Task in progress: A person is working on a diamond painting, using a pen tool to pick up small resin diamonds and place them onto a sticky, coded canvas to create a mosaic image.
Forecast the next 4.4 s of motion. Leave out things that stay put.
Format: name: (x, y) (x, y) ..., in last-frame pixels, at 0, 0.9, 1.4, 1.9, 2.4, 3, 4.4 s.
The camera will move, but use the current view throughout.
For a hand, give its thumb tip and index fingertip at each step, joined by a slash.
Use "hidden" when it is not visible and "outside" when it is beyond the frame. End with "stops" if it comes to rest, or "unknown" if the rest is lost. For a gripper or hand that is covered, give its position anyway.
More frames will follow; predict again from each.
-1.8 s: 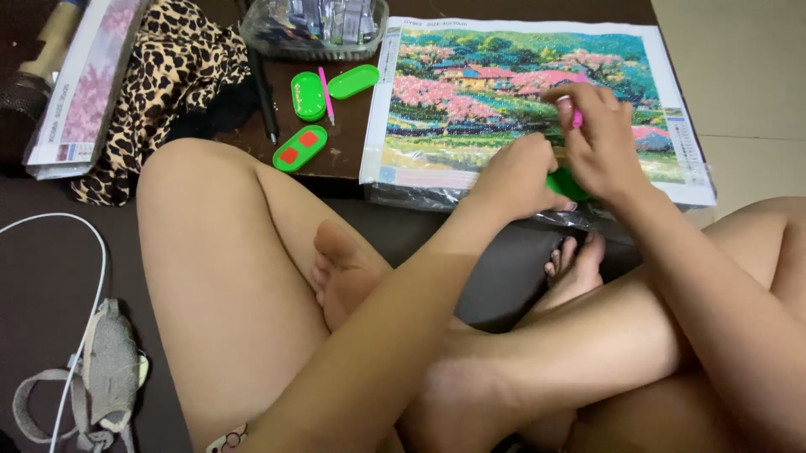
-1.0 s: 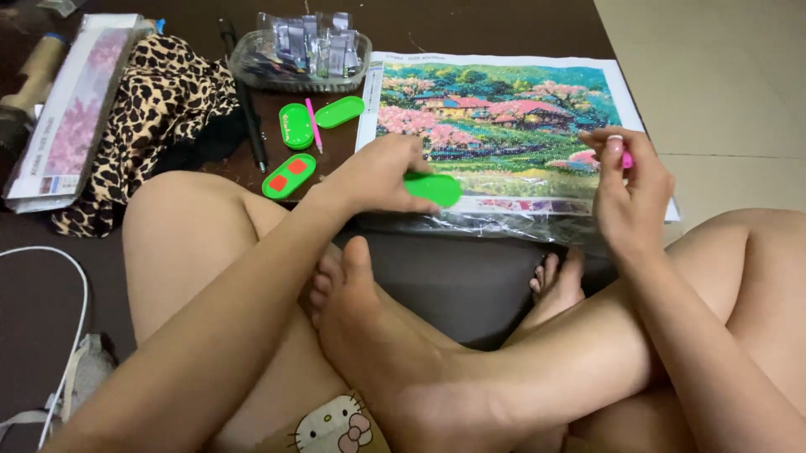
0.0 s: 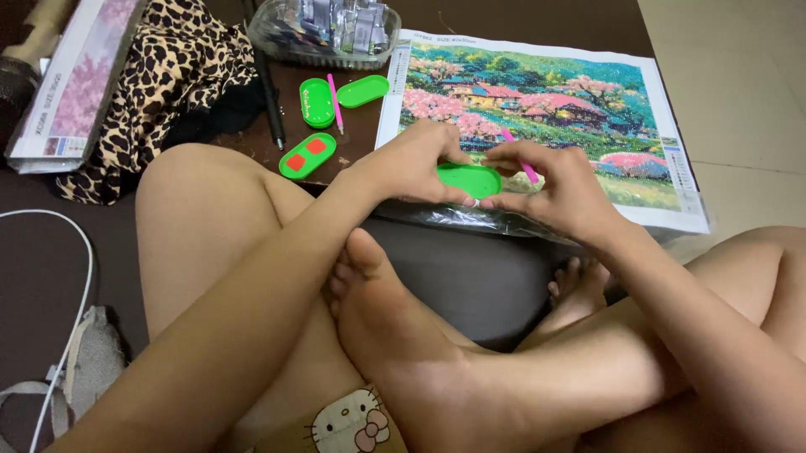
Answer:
pink diamond painting pen: (523, 161) (546, 147) (528, 152) (549, 145) (542, 151) (537, 155) (520, 104)
green oval diamond tray: (469, 180) (487, 156) (477, 168) (467, 170) (468, 170) (468, 171) (474, 169)
left hand: (468, 203)/(473, 162) (459, 187)/(454, 125) (461, 197)/(466, 147) (460, 190)/(460, 155) stops
right hand: (488, 208)/(487, 157) (503, 178)/(509, 138) (494, 192)/(498, 149) (525, 135)/(513, 122) (524, 142)/(522, 151) (523, 146)/(521, 157) (505, 94)/(501, 104)

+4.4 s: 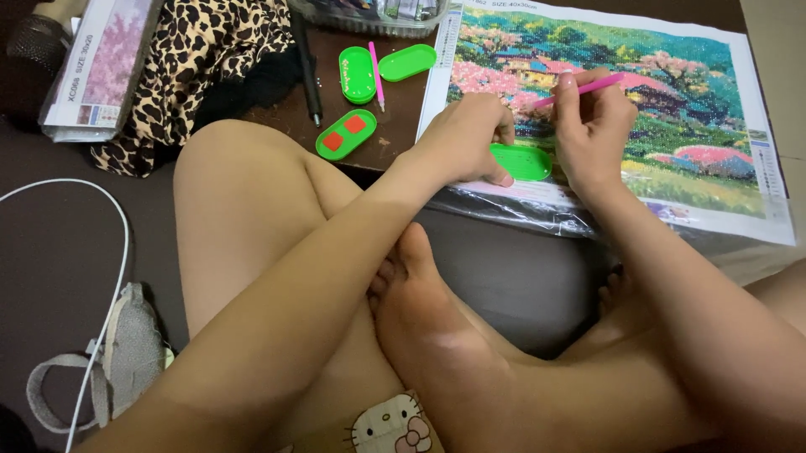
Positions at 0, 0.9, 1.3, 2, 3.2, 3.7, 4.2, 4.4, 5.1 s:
pink diamond painting pen: (581, 89) (560, 97) (573, 93) (565, 96) (555, 141) (558, 142) (593, 92) (577, 99) (559, 104)
right hand: (564, 77)/(558, 89) (545, 85)/(546, 96) (557, 81)/(553, 90) (549, 84)/(547, 93) (543, 127)/(532, 142) (547, 124)/(534, 139) (581, 76)/(572, 90) (562, 85)/(557, 97) (543, 95)/(541, 105)

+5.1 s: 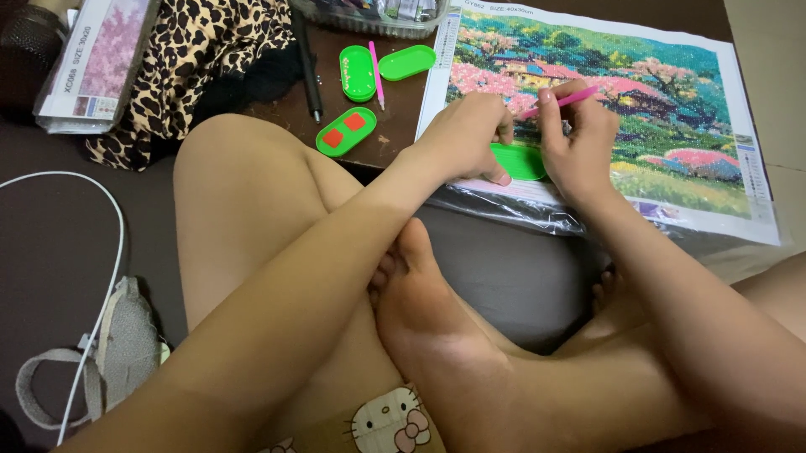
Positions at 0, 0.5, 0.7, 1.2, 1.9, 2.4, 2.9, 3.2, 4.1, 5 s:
pink diamond painting pen: (559, 103) (562, 77) (613, 98) (553, 131) (550, 131) (592, 104) (564, 99) (558, 102) (618, 120) (600, 137)
right hand: (544, 94)/(542, 104) (555, 68)/(554, 84) (603, 81)/(586, 101) (539, 119)/(528, 137) (534, 119)/(526, 134) (575, 88)/(568, 103) (548, 87)/(544, 95) (541, 90)/(539, 101) (603, 106)/(596, 118) (586, 118)/(575, 136)

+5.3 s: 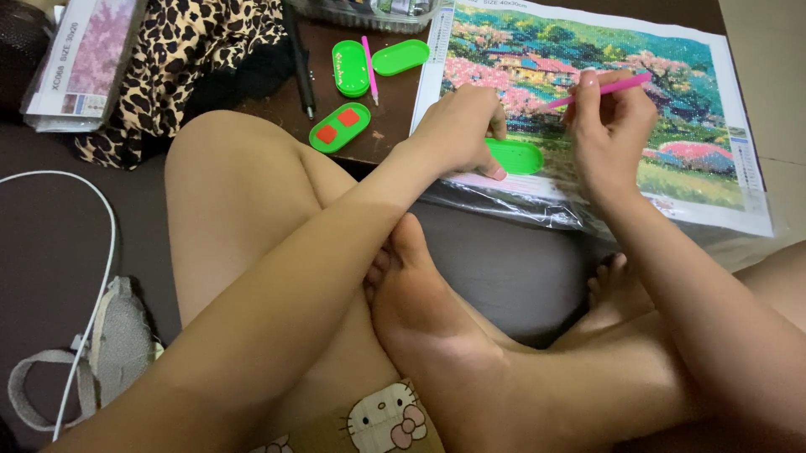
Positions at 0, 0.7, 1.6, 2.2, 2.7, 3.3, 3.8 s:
pink diamond painting pen: (598, 92) (569, 93) (571, 93) (617, 96) (609, 141) (594, 145) (591, 148)
right hand: (584, 75)/(576, 92) (552, 81)/(551, 91) (555, 80)/(550, 93) (600, 82)/(588, 93) (587, 131)/(584, 146) (574, 132)/(575, 144) (571, 136)/(572, 146)

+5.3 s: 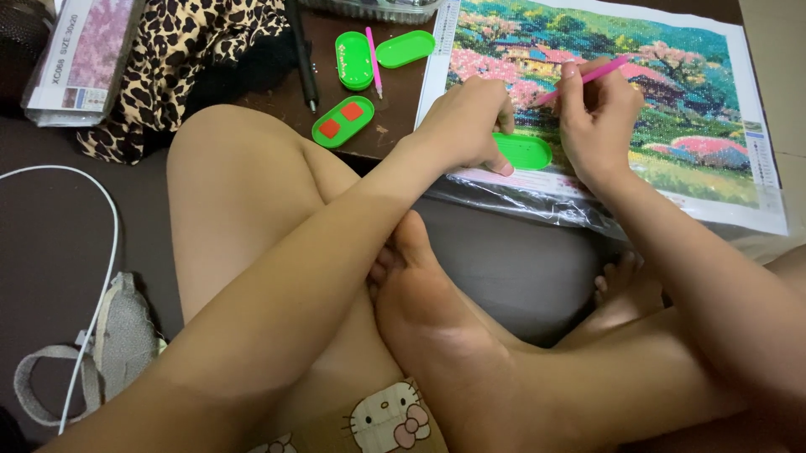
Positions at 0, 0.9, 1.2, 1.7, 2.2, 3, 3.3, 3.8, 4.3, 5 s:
pink diamond painting pen: (581, 81) (570, 85) (569, 87) (567, 90) (568, 89) (574, 86) (571, 88) (571, 89) (582, 85) (571, 100)
right hand: (567, 65)/(561, 82) (555, 71)/(551, 81) (555, 72)/(551, 83) (553, 77)/(553, 91) (553, 77)/(549, 87) (559, 74)/(555, 86) (555, 75)/(549, 86) (557, 76)/(551, 89) (565, 72)/(561, 85) (554, 91)/(554, 95)

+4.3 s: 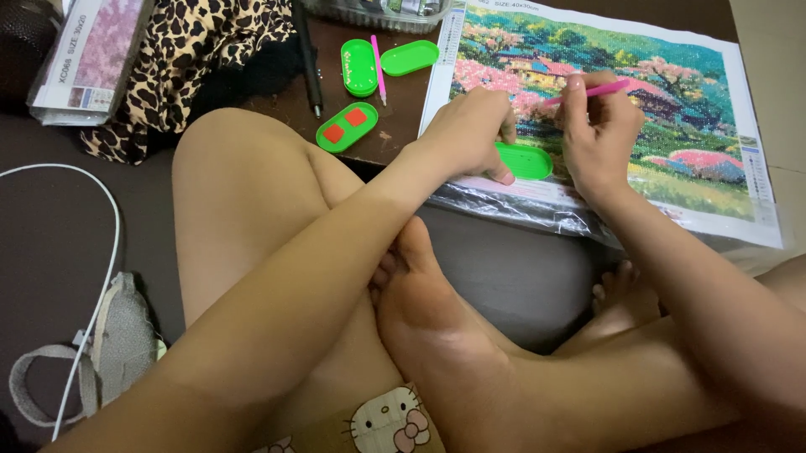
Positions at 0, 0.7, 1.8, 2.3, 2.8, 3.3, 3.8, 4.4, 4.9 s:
pink diamond painting pen: (587, 93) (575, 107) (703, 152) (742, 163) (692, 151) (742, 87) (692, 121) (742, 130) (709, 131)
green oval diamond tray: (521, 161) (521, 161) (463, 119) (405, 127) (391, 123) stops
left hand: (503, 181)/(504, 143) (503, 182)/(503, 144) (455, 149)/(435, 109) (415, 147)/(380, 126) (392, 133)/(383, 117) (433, 149)/(425, 134) (449, 147)/(439, 141) (446, 135)/(438, 111) (502, 120)/(498, 87)
right hand: (571, 80)/(566, 92) (559, 98)/(558, 102) (711, 147)/(657, 150) (718, 178)/(788, 103) (680, 173)/(661, 162) (723, 115)/(714, 115) (665, 128)/(669, 130) (718, 136)/(720, 137) (687, 132)/(695, 105)

